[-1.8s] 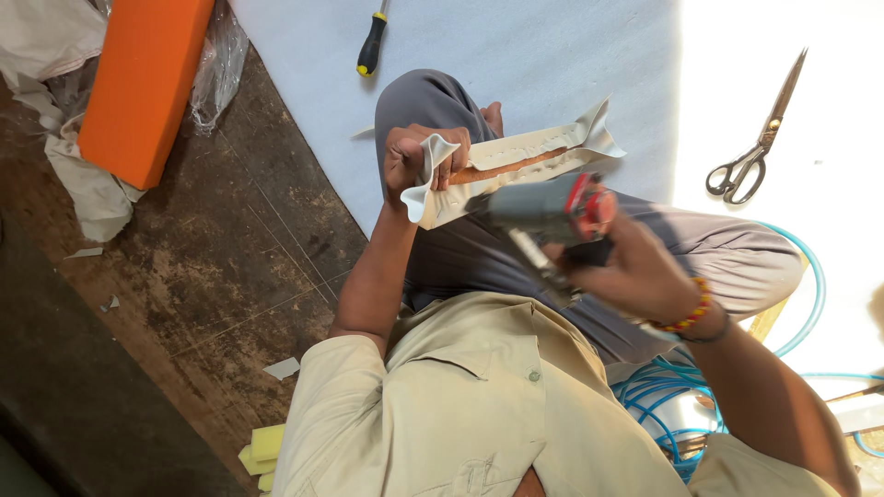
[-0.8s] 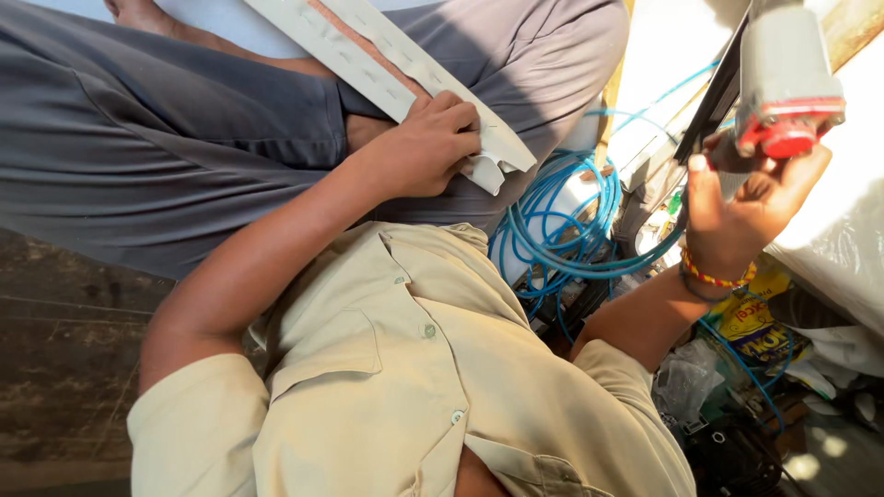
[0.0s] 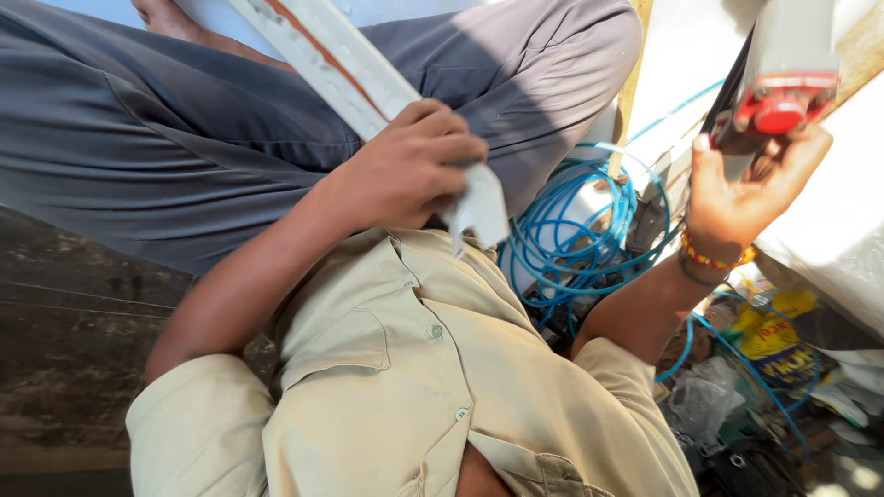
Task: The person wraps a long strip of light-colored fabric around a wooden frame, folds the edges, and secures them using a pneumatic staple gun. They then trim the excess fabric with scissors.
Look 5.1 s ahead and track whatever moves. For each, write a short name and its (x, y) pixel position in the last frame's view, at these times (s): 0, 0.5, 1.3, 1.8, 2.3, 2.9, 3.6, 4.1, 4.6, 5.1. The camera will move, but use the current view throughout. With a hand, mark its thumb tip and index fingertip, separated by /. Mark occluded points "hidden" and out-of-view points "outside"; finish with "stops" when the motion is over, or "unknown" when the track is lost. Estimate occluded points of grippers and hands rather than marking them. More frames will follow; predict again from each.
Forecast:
wooden board wrapped in cream fabric: (352, 80) (212, 100) (237, 118) (265, 118) (268, 118) (289, 95) (307, 51) (324, 44) (315, 69) (308, 83)
grey and red pneumatic staple gun: (773, 76) outside outside outside outside outside hidden hidden hidden hidden
left hand: (445, 204)/(446, 193) (234, 255)/(220, 252) (191, 280)/(123, 230) (306, 240)/(277, 242) (312, 250)/(272, 258) (362, 243)/(318, 253) (431, 180)/(406, 177) (465, 182)/(429, 184) (438, 245)/(414, 218) (441, 256)/(402, 234)

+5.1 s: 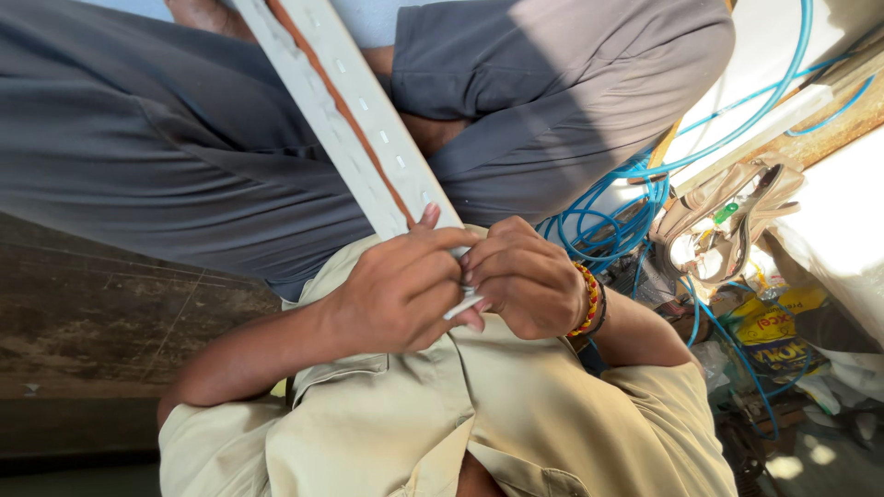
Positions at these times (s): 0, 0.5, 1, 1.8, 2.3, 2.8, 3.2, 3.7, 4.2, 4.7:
wooden board wrapped in cream fabric: (352, 117) (358, 119) (364, 98) (365, 34) outside outside outside outside outside (464, 13)
grey and red pneumatic staple gun: hidden hidden hidden hidden hidden outside (821, 195) (766, 146) (777, 153) (751, 189)
left hand: (481, 321)/(444, 295) (478, 290)/(438, 285) (506, 242)/(469, 230) (537, 196)/(501, 192) (591, 101)/(560, 107) (639, 97)/(608, 103) (646, 85)/(617, 94) (648, 84)/(618, 95) (647, 82)/(614, 95) (632, 108)/(626, 76)
right hand: (473, 299)/(486, 290) (472, 299)/(487, 235) (483, 267)/(507, 220) outside unknown

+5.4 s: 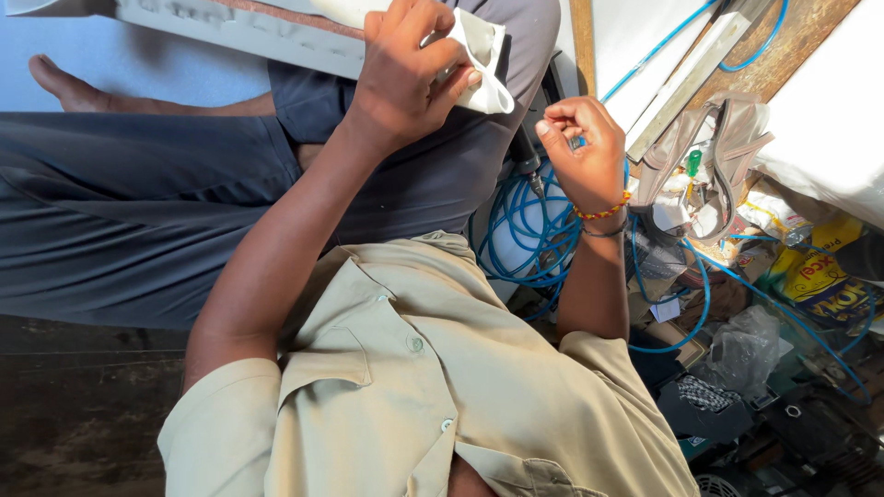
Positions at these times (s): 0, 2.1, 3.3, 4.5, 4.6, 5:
wooden board wrapped in cream fabric: (276, 21) (314, 49) outside outside outside (283, 6)
grey and red pneumatic staple gun: (529, 138) (529, 138) (529, 138) (529, 138) (533, 130) (544, 107)
left hand: (470, 80)/(455, 70) (472, 103)/(453, 100) (202, 99)/(143, 96) (460, 70)/(437, 51) (465, 68)/(436, 55) (449, 73)/(423, 58)
right hand: (534, 121)/(543, 111) (488, 3)/(485, 17) (217, 19)/outside outside (573, 2)/outside (494, 115)/(509, 88)

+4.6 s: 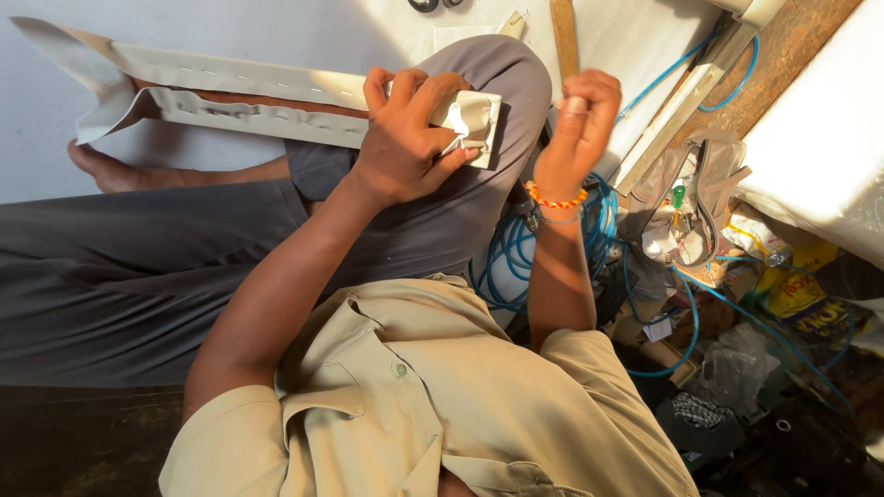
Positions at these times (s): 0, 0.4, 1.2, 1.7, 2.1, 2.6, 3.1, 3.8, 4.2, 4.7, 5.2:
wooden board wrapped in cream fabric: (276, 104) (300, 101) (310, 114) (314, 114) (317, 116) (302, 115) (292, 116) (303, 114) (277, 115) (320, 176) (267, 229)
grey and red pneumatic staple gun: (544, 182) (546, 169) (547, 218) (541, 206) (541, 197) (584, 210) (561, 206) (537, 193) (643, 138) (545, 175) (537, 164)
left hand: (476, 157)/(448, 144) (458, 154)/(433, 142) (447, 147)/(431, 139) (445, 145)/(425, 141) (445, 142)/(428, 139) (443, 149)/(430, 142) (452, 150)/(439, 140) (447, 146)/(437, 141) (448, 188)/(435, 121) (346, 249)/(332, 126) (249, 280)/(262, 152)
right hand: (575, 96)/(570, 87) (496, 173)/(511, 149) (562, 252)/(550, 199) (549, 240)/(547, 195) (536, 242)/(540, 216) (578, 247)/(578, 222) (558, 247)/(562, 220) (544, 226)/(546, 188) (597, 181)/(631, 140) (503, 171)/(519, 154) (299, 315)/(294, 257)

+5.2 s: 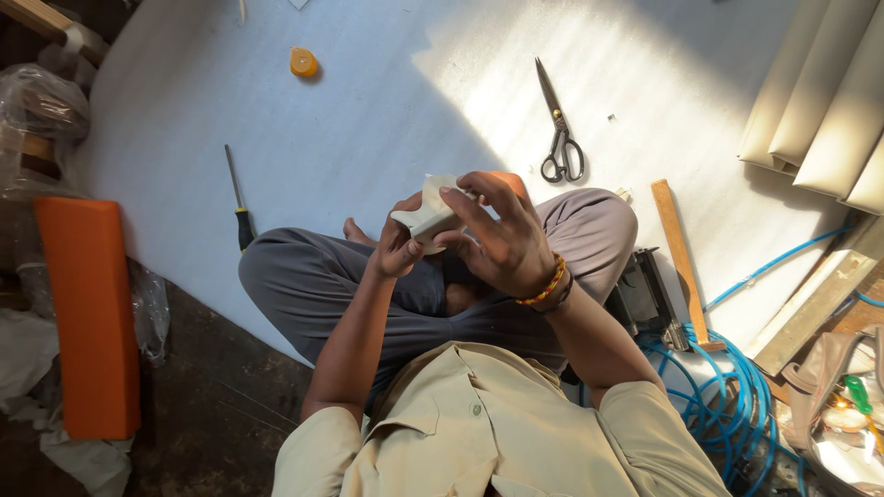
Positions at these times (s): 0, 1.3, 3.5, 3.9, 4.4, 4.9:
wooden board wrapped in cream fabric: (439, 210) (383, 122) (406, 120) (421, 131) (410, 182) (452, 219)
left hand: (417, 246)/(446, 196) (432, 139)/(359, 110) (434, 148)/(380, 110) (415, 141)/(419, 154) (384, 167)/(386, 152) (391, 201)/(410, 183)
right hand: (439, 247)/(451, 199) (354, 41)/(367, 22) unknown

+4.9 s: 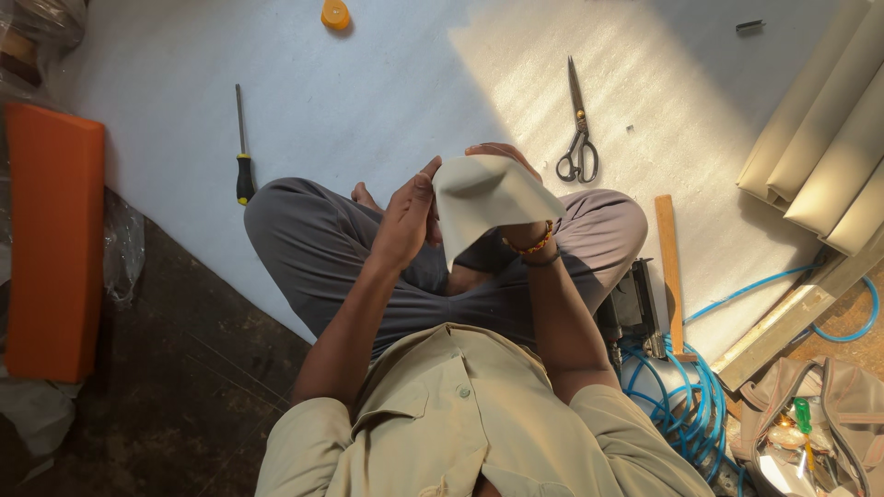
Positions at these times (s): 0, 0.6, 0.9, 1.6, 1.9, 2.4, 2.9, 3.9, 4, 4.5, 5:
wooden board wrapped in cream fabric: (481, 204) (468, 156) (472, 145) (484, 143) (483, 143) (516, 144) (491, 151) (480, 139) (480, 134) (493, 121) (481, 156)
left hand: (425, 175)/(440, 161) (440, 144)/(441, 105) (463, 126)/(470, 91) (513, 114)/(510, 81) (506, 110)/(503, 78) (501, 124)/(503, 98) (469, 131)/(474, 112) (461, 138)/(452, 102) (462, 142)/(456, 103) (494, 116)/(484, 68) (465, 154)/(460, 112)
right hand: (478, 184)/(476, 150) (481, 151)/(489, 148) (468, 178)/(482, 119) (539, 101)/(556, 102) (524, 128)/(537, 132) (521, 157)/(509, 135) (530, 144)/(482, 180) (490, 160)/(479, 150) (493, 157)/(483, 149) (488, 143)/(479, 157) (493, 192)/(490, 184)

